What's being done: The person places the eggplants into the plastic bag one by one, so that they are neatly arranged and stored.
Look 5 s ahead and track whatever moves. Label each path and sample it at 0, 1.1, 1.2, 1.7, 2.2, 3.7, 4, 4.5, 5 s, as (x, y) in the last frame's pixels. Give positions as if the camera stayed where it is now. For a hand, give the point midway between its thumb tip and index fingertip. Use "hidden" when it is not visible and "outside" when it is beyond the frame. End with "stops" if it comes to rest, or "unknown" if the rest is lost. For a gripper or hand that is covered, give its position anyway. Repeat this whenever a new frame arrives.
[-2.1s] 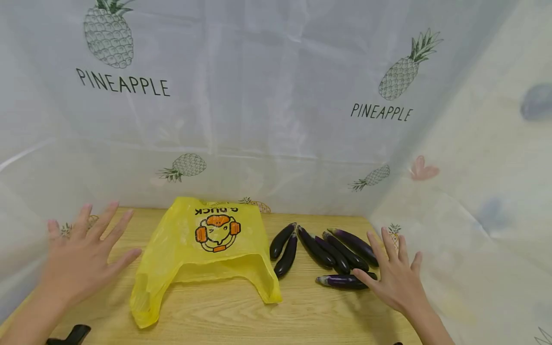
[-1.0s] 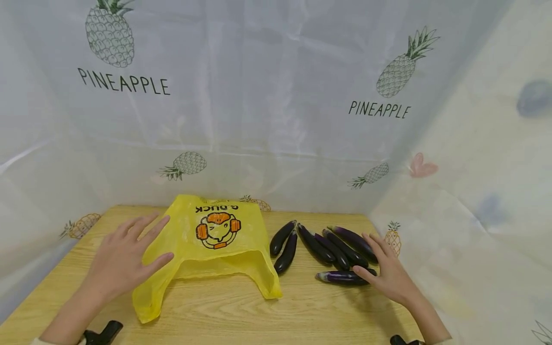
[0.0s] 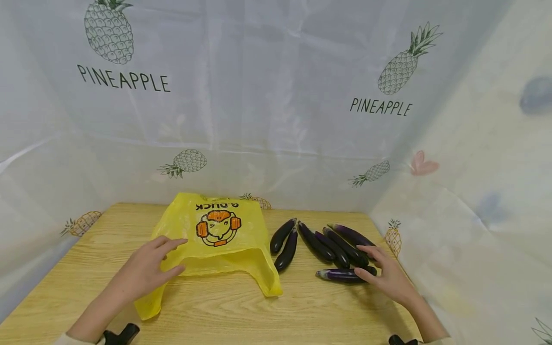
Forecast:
yellow plastic bag with duck print: (211, 244) (210, 245) (211, 245) (213, 244) (215, 242) (219, 235) stops
left hand: (184, 258) (179, 268) (179, 267) (181, 261) (185, 257) (194, 238) (194, 235) (196, 231) (198, 229)
right hand: (360, 261) (361, 265) (362, 267) (362, 272) (363, 279) (359, 288) (359, 287) (357, 290) (354, 281)

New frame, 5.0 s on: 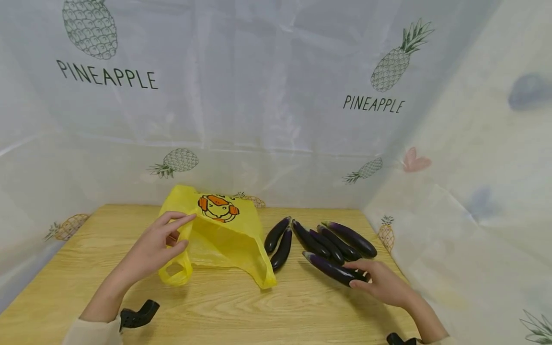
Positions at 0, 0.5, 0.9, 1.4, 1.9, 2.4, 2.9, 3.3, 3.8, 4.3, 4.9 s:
dark purple eggplant: (335, 270) (305, 252) (266, 252) (238, 259) (237, 252) (237, 243) (232, 241) (232, 239) (235, 239) stops
right hand: (349, 279) (318, 266) (276, 263) (247, 271) (242, 261) (241, 250) (236, 249) (235, 247) (238, 247) (240, 247) (240, 243)

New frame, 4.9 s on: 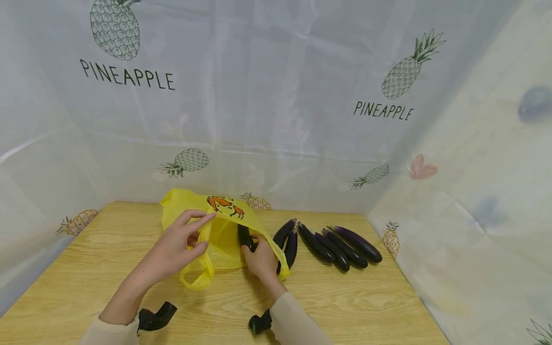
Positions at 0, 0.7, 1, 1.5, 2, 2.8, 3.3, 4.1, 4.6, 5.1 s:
dark purple eggplant: (358, 242) (358, 242) (358, 242) (358, 242) (358, 242) (358, 242) (358, 242) (357, 242) (359, 235) (344, 225)
right hand: (247, 243) (247, 244) (244, 248) (255, 253) (317, 235) (368, 238) (374, 248) (372, 253) (373, 247) (358, 239)

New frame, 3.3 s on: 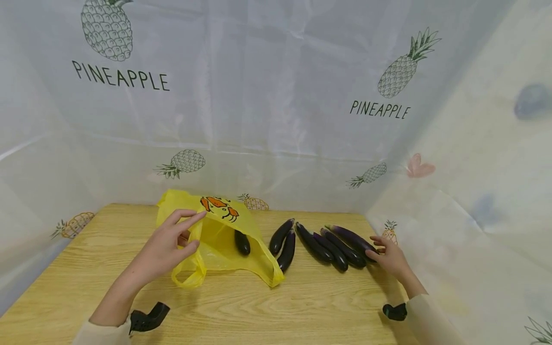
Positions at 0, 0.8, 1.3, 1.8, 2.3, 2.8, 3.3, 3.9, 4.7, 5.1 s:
dark purple eggplant: (354, 241) (355, 242) (356, 235) (340, 225) (319, 228) (299, 238) (277, 254) (263, 269) (240, 254) (234, 245)
right hand: (372, 248) (371, 253) (371, 247) (355, 238) (336, 243) (315, 252) (293, 268) (278, 284) (250, 270) (239, 260)

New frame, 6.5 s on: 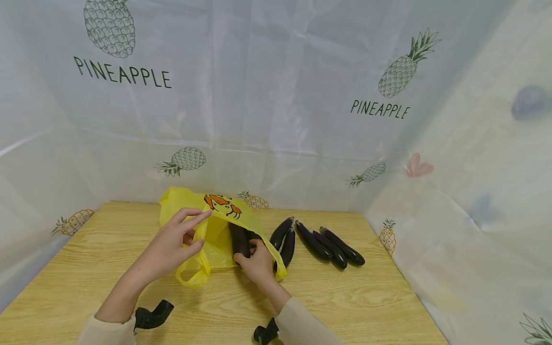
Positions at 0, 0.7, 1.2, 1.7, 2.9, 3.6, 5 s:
right hand: (241, 252) (242, 252) (242, 248) (242, 248) (278, 243) (346, 235) (354, 254)

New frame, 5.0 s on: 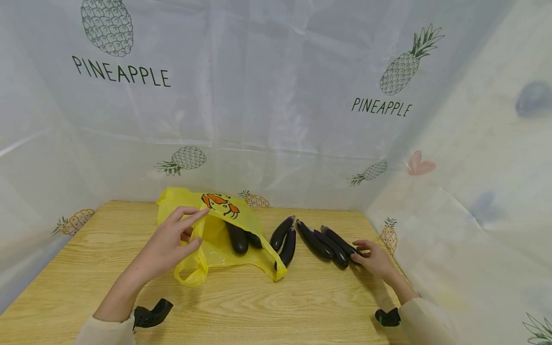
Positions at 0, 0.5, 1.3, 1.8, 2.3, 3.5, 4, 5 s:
dark purple eggplant: (342, 244) (343, 244) (345, 246) (347, 242) (334, 235) (282, 254) (261, 264) (236, 248)
right hand: (356, 253) (354, 257) (354, 258) (356, 253) (345, 246) (295, 270) (271, 279) (239, 259)

